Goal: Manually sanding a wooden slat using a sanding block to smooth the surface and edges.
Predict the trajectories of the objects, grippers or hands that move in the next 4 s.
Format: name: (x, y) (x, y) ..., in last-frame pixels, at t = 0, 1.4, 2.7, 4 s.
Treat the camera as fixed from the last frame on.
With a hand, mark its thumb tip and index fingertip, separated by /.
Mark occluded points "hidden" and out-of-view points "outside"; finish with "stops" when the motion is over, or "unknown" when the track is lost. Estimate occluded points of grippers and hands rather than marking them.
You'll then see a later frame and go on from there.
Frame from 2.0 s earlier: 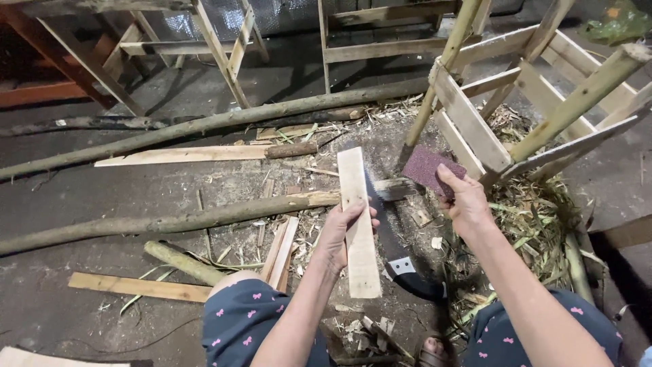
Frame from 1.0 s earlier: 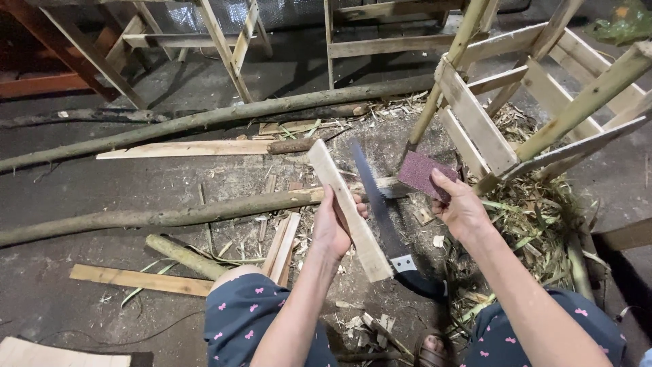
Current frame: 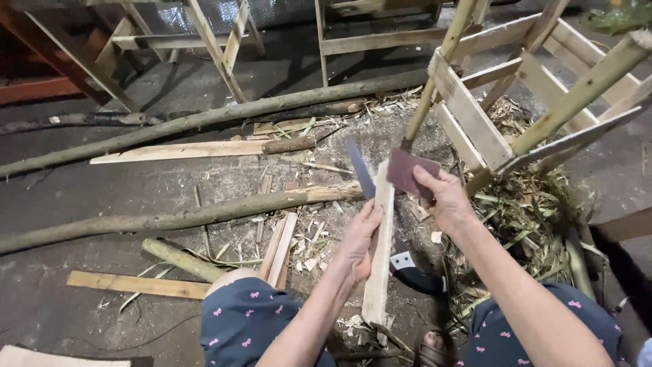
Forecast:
short pale wooden slat: (381, 243) (365, 227) (363, 211) (395, 213)
maroon sanding block: (413, 173) (381, 227) (422, 180) (445, 161)
left hand: (380, 206)/(384, 199) (369, 190)/(371, 181) (361, 206)/(344, 174) (376, 205)/(408, 222)
right hand: (415, 168)/(417, 176) (373, 220)/(375, 218) (429, 171)/(428, 177) (452, 155)/(451, 158)

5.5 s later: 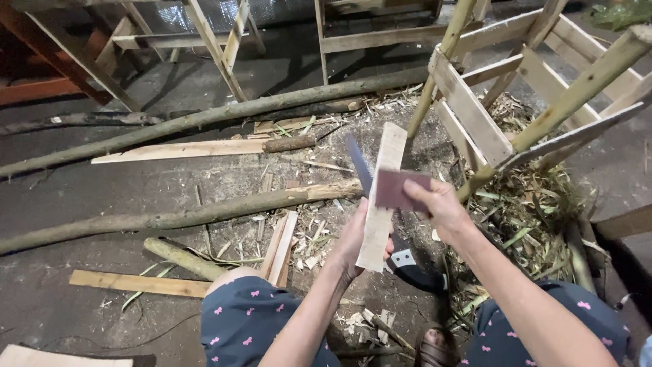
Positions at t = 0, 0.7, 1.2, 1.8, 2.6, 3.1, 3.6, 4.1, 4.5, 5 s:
short pale wooden slat: (382, 198) (379, 195) (378, 195) (377, 193) (394, 209) (403, 205) (404, 202) (394, 209) (393, 211) (387, 207)
maroon sanding block: (402, 191) (392, 218) (395, 207) (388, 221) (435, 157) (424, 169) (471, 138) (424, 172) (421, 178) (402, 200)
left hand: (361, 188)/(393, 220) (358, 189)/(386, 215) (359, 190)/(387, 213) (363, 188)/(385, 210) (399, 218)/(397, 200) (406, 226)/(397, 203) (402, 225)/(401, 203) (382, 202)/(402, 218) (382, 205)/(399, 215) (373, 200)/(394, 215)
right hand: (403, 183)/(404, 190) (390, 212)/(395, 213) (392, 199)/(394, 202) (382, 214)/(384, 216) (440, 153)/(444, 155) (424, 155)/(431, 162) (481, 136)/(480, 155) (423, 167)/(429, 171) (415, 167)/(421, 166) (401, 192)/(403, 193)

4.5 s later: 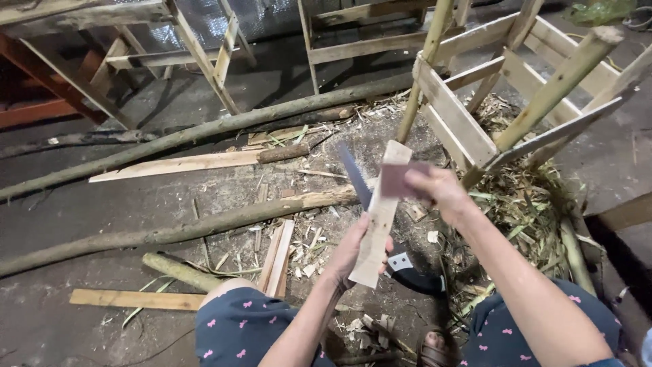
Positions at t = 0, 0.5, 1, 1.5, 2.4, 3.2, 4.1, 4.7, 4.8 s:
short pale wooden slat: (381, 214) (375, 211) (374, 209) (381, 213) (379, 211) (378, 212) (383, 214) (373, 210) (364, 207)
maroon sanding block: (406, 180) (389, 203) (413, 175) (433, 155) (412, 171) (406, 183) (425, 157) (446, 147) (446, 147)
left hand: (369, 209)/(388, 218) (360, 205)/(382, 218) (356, 202)/(385, 216) (364, 208)/(389, 223) (359, 207)/(387, 219) (360, 209)/(386, 221) (365, 209)/(387, 219) (365, 209)/(380, 209) (362, 214)/(369, 206)
right hand: (399, 170)/(406, 169) (388, 195)/(391, 196) (409, 166)/(416, 172) (435, 145)/(442, 147) (414, 163)/(413, 169) (404, 174)/(405, 175) (416, 154)/(423, 163) (454, 144)/(459, 156) (455, 143)/(460, 155)

